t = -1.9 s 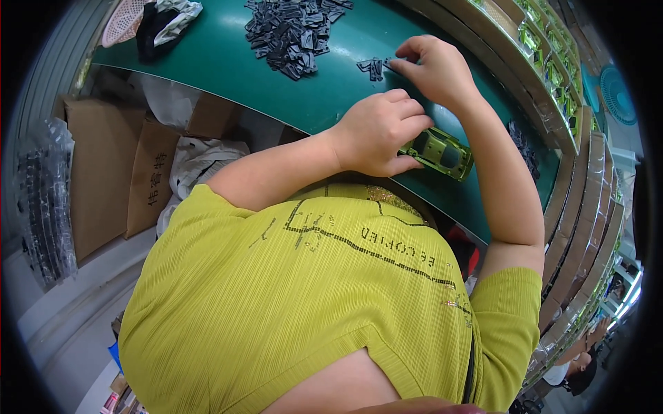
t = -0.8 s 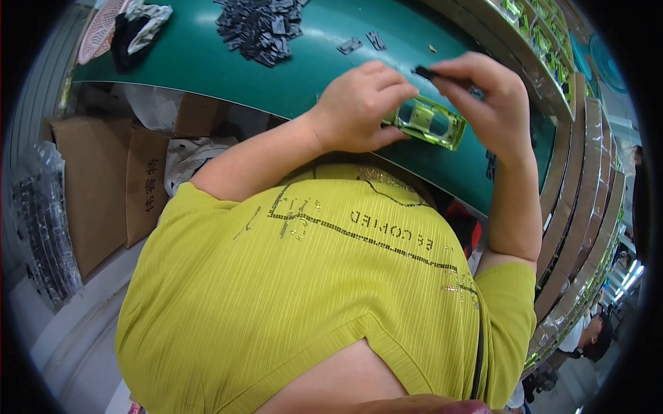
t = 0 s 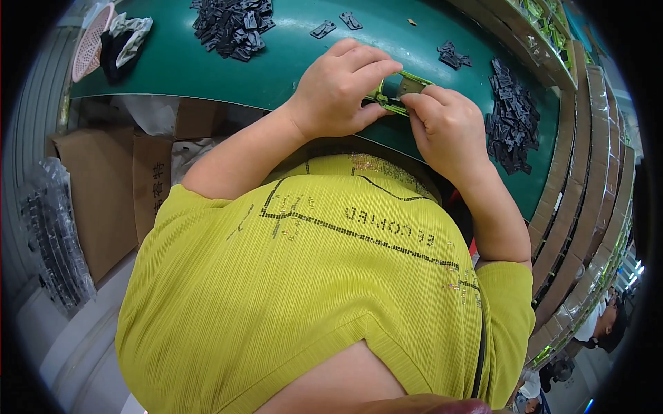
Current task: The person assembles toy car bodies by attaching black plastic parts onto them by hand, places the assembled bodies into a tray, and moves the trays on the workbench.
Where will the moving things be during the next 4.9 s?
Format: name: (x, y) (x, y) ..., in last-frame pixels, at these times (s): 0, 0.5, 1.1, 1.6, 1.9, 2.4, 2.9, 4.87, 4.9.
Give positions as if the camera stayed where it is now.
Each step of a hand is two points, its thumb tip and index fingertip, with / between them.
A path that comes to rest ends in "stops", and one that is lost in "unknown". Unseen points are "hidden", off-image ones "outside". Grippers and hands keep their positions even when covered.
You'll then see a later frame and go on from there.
green toy car body: (397, 92) (389, 89) (404, 95) (394, 90) (372, 81) (389, 84) (404, 81) (383, 77) (383, 78)
left hand: (381, 104)/(399, 69) (375, 103)/(390, 77) (396, 116)/(393, 108) (381, 110)/(389, 97) (366, 107)/(371, 96) (381, 103)/(384, 96) (396, 102)/(395, 96) (365, 101)/(365, 95) (363, 98)/(363, 93)
right hand: (416, 110)/(409, 103) (412, 114)/(398, 108) (421, 103)/(416, 98) (388, 111)/(391, 98) (377, 112)/(383, 111) (395, 110)/(400, 107) (406, 107)/(411, 106) (549, 111)/(565, 113) (549, 112)/(565, 115)

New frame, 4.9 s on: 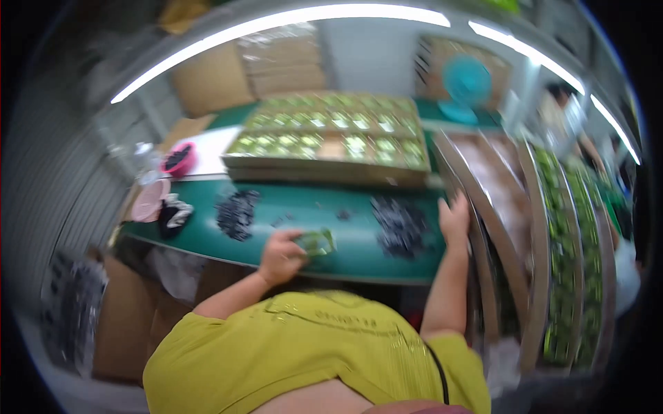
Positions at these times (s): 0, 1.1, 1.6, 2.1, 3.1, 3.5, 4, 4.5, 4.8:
green toy car body: (313, 244) (305, 227) (303, 225) (301, 227) (312, 229) (299, 225) (275, 224) (286, 226) (285, 239)
left hand: (306, 260)/(303, 255) (300, 244)/(295, 237) (299, 245)/(294, 238) (296, 244)/(293, 238) (309, 244)/(306, 241) (300, 240)/(295, 237) (271, 240)/(267, 232) (274, 240)/(273, 233) (274, 258)/(274, 250)
right hand: (439, 201)/(455, 190) (521, 238)/(529, 239) (506, 238)/(516, 234) (402, 161)/(425, 174) (426, 174)/(440, 168) (404, 201)/(415, 182) (434, 242)/(436, 234) (458, 247)/(459, 239) (452, 259)/(452, 251)

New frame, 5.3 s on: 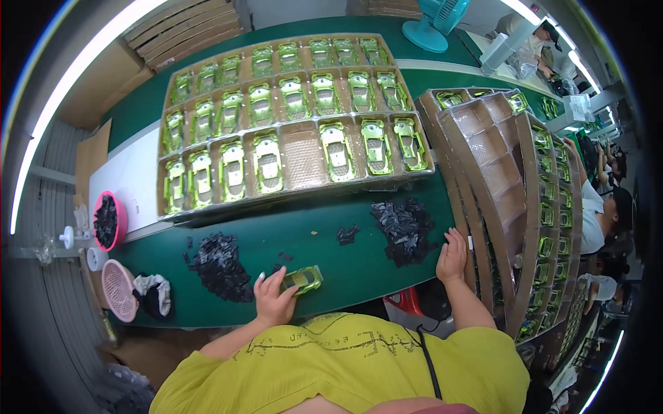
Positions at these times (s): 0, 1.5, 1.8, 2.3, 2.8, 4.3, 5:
tray of green car bodies with one empty slot: (278, 103) (257, 107) (247, 109) (260, 108) (256, 114) (250, 110) (265, 115)
left hand: (294, 296)/(294, 289) (138, 208)/(142, 205) (131, 217)/(134, 213) (156, 220)/(159, 219) (167, 216)/(172, 224) (190, 200)/(188, 201) (201, 228)/(207, 229)
right hand: (446, 245)/(446, 235) (394, 148)/(393, 160) (389, 139)/(380, 150) (408, 147)/(397, 159) (412, 162)/(406, 167) (383, 172)/(383, 178) (387, 193)/(388, 182)

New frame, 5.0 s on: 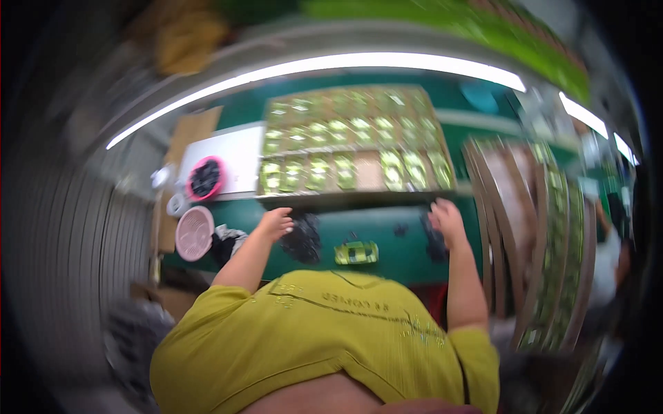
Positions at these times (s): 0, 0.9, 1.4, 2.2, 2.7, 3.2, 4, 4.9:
tray with two rows of green car bodies: (559, 254) (559, 257) (536, 251) (523, 252) (533, 256) (527, 267) (525, 261) (540, 273)
left hand: (287, 207)/(288, 212) (544, 207)/(531, 189) (506, 235)/(487, 198) (468, 131)/(460, 127) (477, 159)/(471, 161) (461, 192)/(454, 181) (467, 185)/(454, 168) (446, 122)/(443, 122)
right hand: (432, 204)/(434, 200) (537, 360)/(531, 356) (524, 374)/(521, 370) (543, 356)/(532, 349) (531, 395)/(526, 382) (524, 370)/(529, 356) (532, 352)/(527, 342) (503, 353)/(498, 347)

